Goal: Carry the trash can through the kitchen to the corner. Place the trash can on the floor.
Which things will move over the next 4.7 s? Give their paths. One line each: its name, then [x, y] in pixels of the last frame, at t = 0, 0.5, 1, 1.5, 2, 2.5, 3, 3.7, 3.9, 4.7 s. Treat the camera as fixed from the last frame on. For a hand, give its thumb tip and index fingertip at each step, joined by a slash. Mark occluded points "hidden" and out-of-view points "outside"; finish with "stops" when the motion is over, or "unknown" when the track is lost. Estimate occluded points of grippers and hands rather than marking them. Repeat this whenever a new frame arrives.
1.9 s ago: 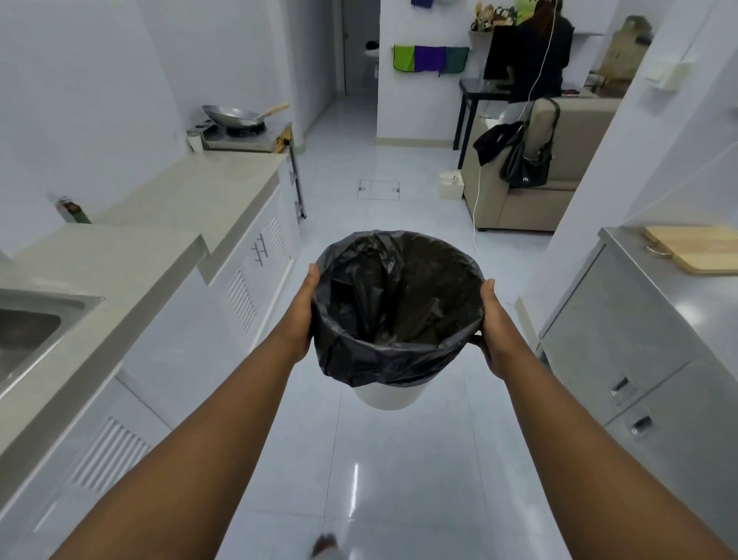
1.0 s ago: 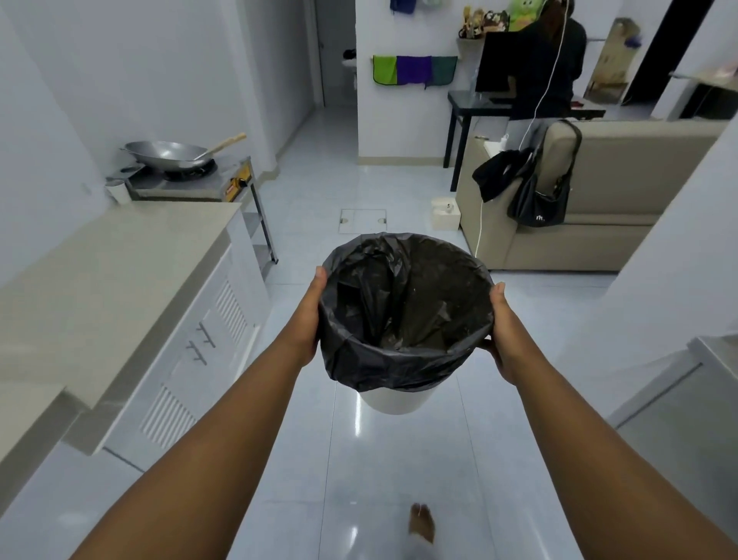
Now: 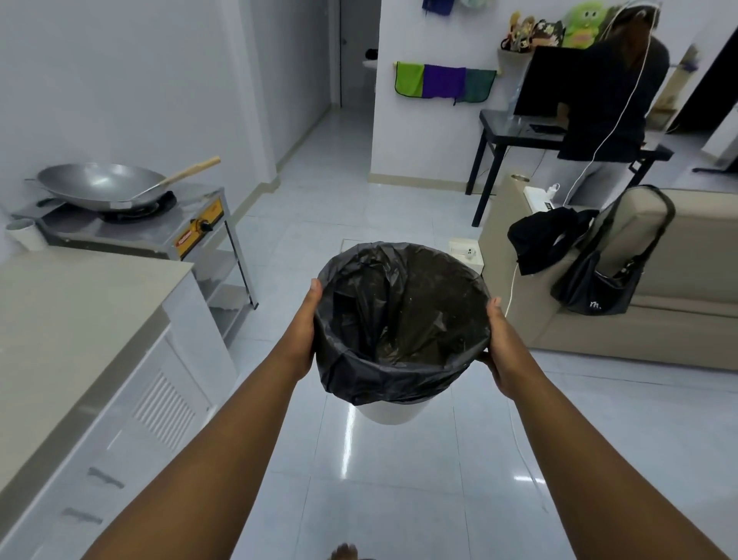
white trash can with black liner: [400, 329] [394, 230] [406, 174] [391, 142] [371, 122] [347, 108] [297, 111] [265, 137] [263, 160] [269, 220]
left hand: [323, 276]/[352, 284] [342, 186]/[363, 202] [368, 142]/[377, 158] [359, 117]/[370, 130] [344, 99]/[351, 113] [323, 91]/[325, 103] [274, 101]/[279, 107] [248, 134]/[249, 140] [248, 160]/[249, 171] [254, 222]/[256, 232]
right hand: [495, 293]/[466, 295] [459, 207]/[440, 214] [453, 156]/[439, 164] [426, 126]/[418, 138] [401, 107]/[391, 117] [367, 93]/[359, 103] [311, 97]/[305, 108] [267, 127]/[263, 137] [265, 147]/[262, 159] [270, 208]/[269, 217]

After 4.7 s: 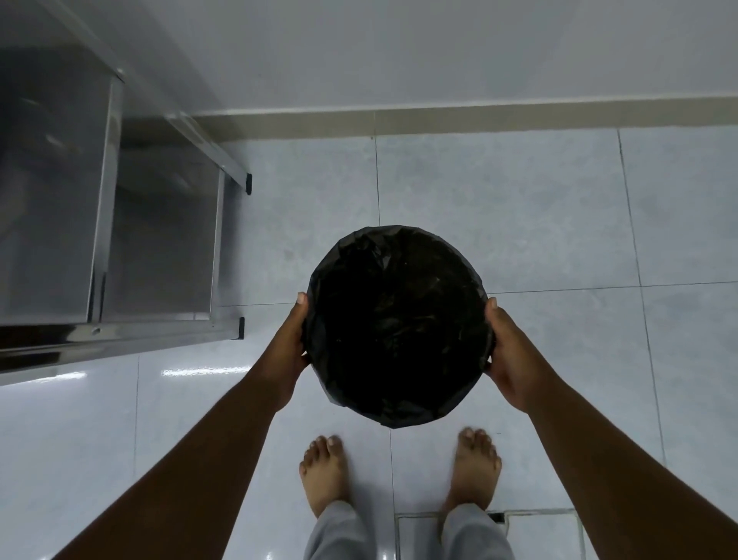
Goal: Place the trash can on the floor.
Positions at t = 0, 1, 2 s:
white trash can with black liner: [397, 326] [391, 324] [379, 131]
left hand: [303, 294]/[328, 291] [283, 364]/[334, 372] [283, 142]/[329, 170]
right hand: [491, 297]/[460, 293] [490, 355]/[452, 359] [457, 141]/[435, 166]

